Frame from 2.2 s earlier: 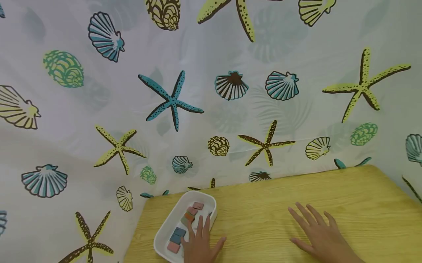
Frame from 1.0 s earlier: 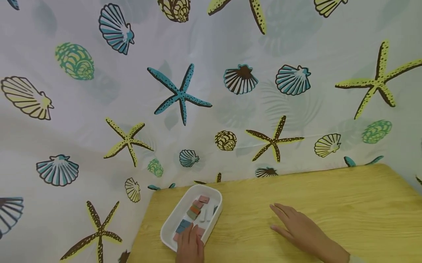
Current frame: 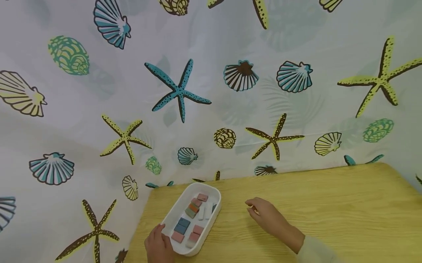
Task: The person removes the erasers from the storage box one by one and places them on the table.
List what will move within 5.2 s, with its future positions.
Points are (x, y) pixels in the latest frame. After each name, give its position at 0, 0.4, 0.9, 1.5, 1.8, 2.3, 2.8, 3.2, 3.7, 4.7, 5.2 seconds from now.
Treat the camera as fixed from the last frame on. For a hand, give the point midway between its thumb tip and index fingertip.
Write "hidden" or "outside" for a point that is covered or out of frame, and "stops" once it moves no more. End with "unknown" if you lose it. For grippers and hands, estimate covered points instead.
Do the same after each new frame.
white plastic storage box: (191, 218) (191, 219) (191, 219) (192, 218) (198, 218) (207, 218) (216, 219) (223, 218) (235, 219) (263, 219) (264, 219)
left hand: (168, 225) (163, 222) (163, 226) (164, 224) (169, 221) (178, 215) (185, 213) (191, 211) (201, 210) (226, 202) (227, 202)
right hand: (245, 203) (236, 204) (230, 194) (225, 191) (228, 190) (237, 192) (247, 195) (255, 197) (267, 202) (298, 213) (301, 215)

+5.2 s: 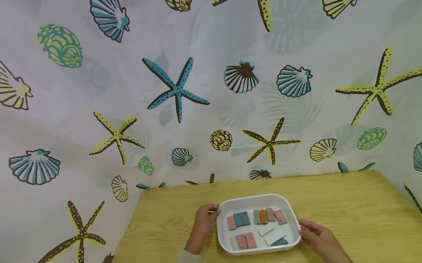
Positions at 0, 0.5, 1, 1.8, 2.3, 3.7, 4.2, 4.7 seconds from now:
white plastic storage box: (258, 224) (261, 221) (261, 217) (261, 215) (260, 215) (260, 220) stops
left hand: (221, 205) (223, 201) (225, 197) (225, 196) (224, 196) stops
right hand: (295, 220) (296, 218) (297, 216) (296, 215) (293, 212) (270, 230) stops

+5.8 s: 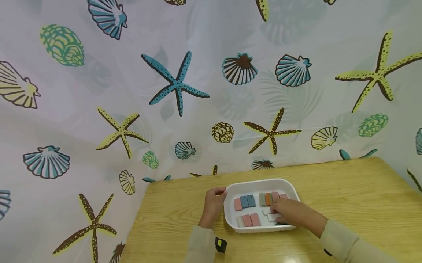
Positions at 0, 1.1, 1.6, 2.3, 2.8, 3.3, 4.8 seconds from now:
long white eraser: (274, 217) (274, 192) (276, 192) (290, 209) (295, 221) hidden (307, 255)
right hand: (272, 213) (271, 184) (275, 186) (284, 198) (288, 209) unknown

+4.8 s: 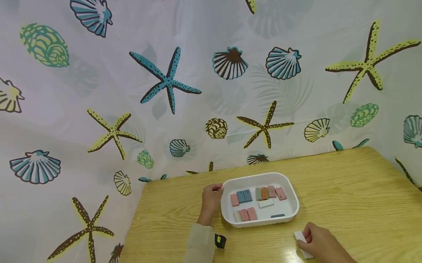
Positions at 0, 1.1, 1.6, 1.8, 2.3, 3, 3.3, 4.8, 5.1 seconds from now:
long white eraser: (303, 245) (301, 236) (305, 238) stops
right hand: (298, 234) (296, 229) (283, 220) (279, 213) (270, 201) (266, 198) stops

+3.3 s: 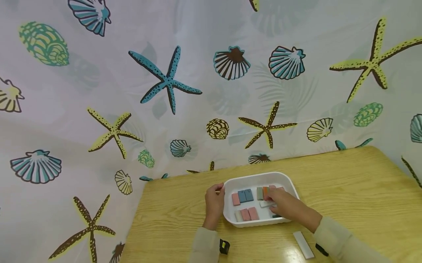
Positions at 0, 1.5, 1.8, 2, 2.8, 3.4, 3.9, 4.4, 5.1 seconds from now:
short white eraser: (266, 204) (265, 206) (265, 204) (265, 207) (271, 226) (292, 231) (327, 224) (324, 231) (323, 241)
right hand: (266, 201) (264, 201) (264, 200) (263, 203) (267, 218) (287, 218) (318, 213) (318, 222) (316, 233)

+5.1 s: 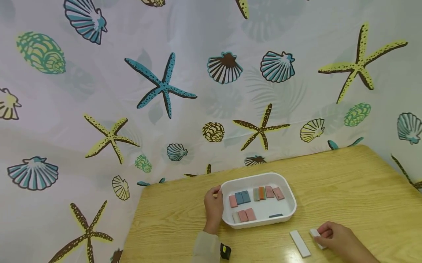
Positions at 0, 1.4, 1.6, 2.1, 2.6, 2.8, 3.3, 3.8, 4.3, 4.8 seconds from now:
short white eraser: (318, 238) (310, 242) (310, 242) (310, 242) hidden hidden hidden hidden hidden hidden
right hand: (312, 231) (299, 209) (289, 202) (273, 195) (262, 190) (261, 190) (259, 188) (258, 188) stops

